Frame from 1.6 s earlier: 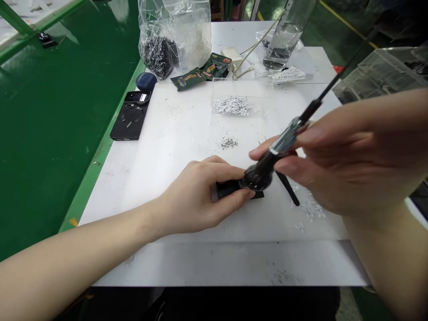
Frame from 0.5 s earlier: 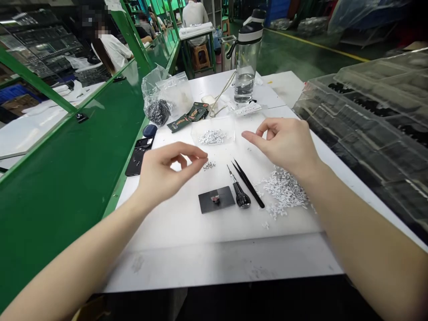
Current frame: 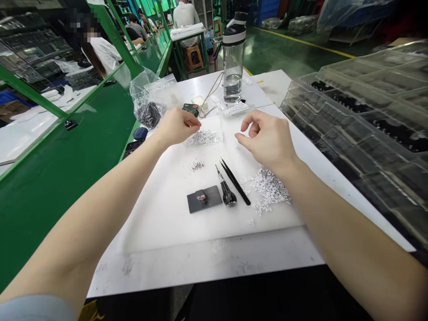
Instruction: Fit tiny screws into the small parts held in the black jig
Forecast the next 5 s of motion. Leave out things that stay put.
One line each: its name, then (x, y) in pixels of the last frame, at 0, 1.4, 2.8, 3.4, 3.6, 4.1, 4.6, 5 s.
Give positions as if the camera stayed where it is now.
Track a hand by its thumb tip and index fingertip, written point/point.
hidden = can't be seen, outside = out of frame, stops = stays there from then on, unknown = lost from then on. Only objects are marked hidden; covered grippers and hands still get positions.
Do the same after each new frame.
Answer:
small white part: hidden (225, 149) (207, 197) (207, 200) stops
left hand: (198, 130)/(200, 129) (220, 155)/(232, 138) (204, 202)/(205, 186) (206, 207)/(211, 194) (205, 208)/(214, 195) stops
right hand: (239, 136)/(242, 133) (245, 123)/(253, 126) (212, 153)/(221, 142) (210, 153)/(221, 143) (213, 150)/(225, 145) (214, 154)/(223, 149) (216, 157)/(223, 156) (229, 174)/(226, 170)

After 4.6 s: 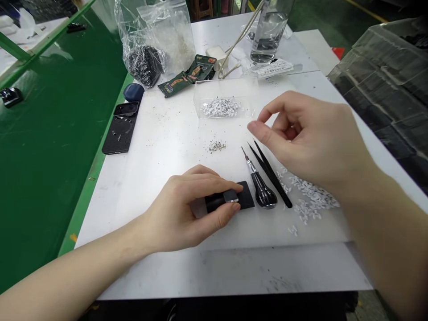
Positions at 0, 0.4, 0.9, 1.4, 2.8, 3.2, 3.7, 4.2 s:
black tweezers: (271, 176) (274, 176) (281, 106) (269, 137) hidden (280, 161) stops
left hand: (234, 207)/(246, 193) (237, 209)/(244, 195) (236, 211)/(247, 197) (236, 210)/(244, 198) (233, 207)/(239, 203) (233, 206)/(233, 212) (234, 207)/(233, 214) (234, 208)/(230, 215)
right hand: (252, 136)/(263, 135) (262, 161)/(259, 155) (243, 124)/(243, 130) (233, 151)/(228, 148) unknown

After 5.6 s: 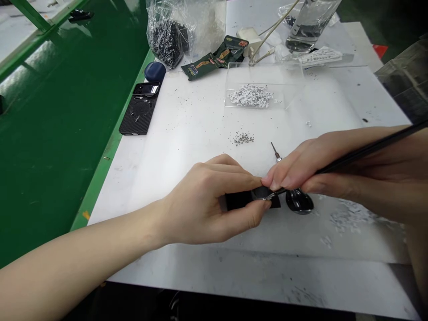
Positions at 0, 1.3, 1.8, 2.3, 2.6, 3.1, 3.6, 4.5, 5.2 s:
black tweezers: (348, 159) (344, 149) (350, 145) (363, 145) (346, 113) (324, 127) (319, 136) (370, 147) (366, 168)
left hand: (271, 207)/(255, 217) (270, 207)/(265, 215) (271, 207)/(267, 214) (271, 208)/(276, 204) (267, 206)/(279, 195) (268, 207)/(278, 196) (267, 207)/(276, 198) (269, 207)/(274, 206) (269, 207)/(262, 213)
right hand: (298, 189)/(287, 186) (294, 184)/(284, 181) (298, 187)/(287, 185) (301, 182)/(291, 177) (293, 121)/(286, 115) (273, 136)/(265, 131) (272, 142)/(264, 136) (307, 177)/(298, 179) (300, 194)/(292, 197)

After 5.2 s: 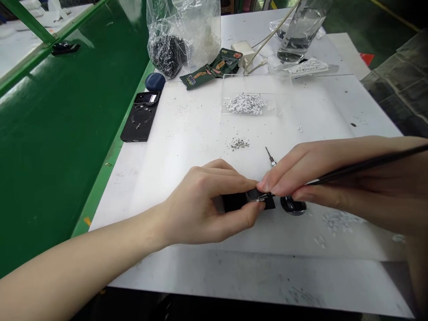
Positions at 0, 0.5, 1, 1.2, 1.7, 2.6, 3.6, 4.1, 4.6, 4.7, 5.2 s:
black tweezers: (344, 171) (342, 169) (340, 171) (340, 170) (336, 175) (336, 169) (343, 170) (331, 169) (340, 169) stops

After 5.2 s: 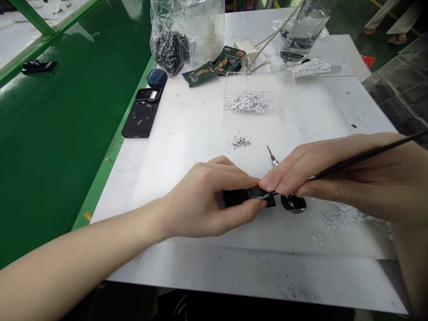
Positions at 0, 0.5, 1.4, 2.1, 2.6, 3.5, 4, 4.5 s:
black tweezers: (343, 165) (343, 163) (342, 167) (321, 131) (310, 138) (341, 152) (337, 163) (336, 161)
left hand: (266, 205)/(263, 208) (266, 207)/(262, 204) (266, 206)/(262, 210) (264, 207)/(269, 205) (265, 205)/(271, 202) (266, 207)/(266, 207) (266, 206)/(264, 208) (267, 206)/(266, 205)
right hand: (295, 196)/(282, 193) (292, 191)/(284, 193) (292, 195)/(282, 197) (267, 141)/(260, 140) (262, 146)/(256, 142) (296, 173)/(289, 176) (288, 189)/(281, 190) (295, 191)/(282, 187)

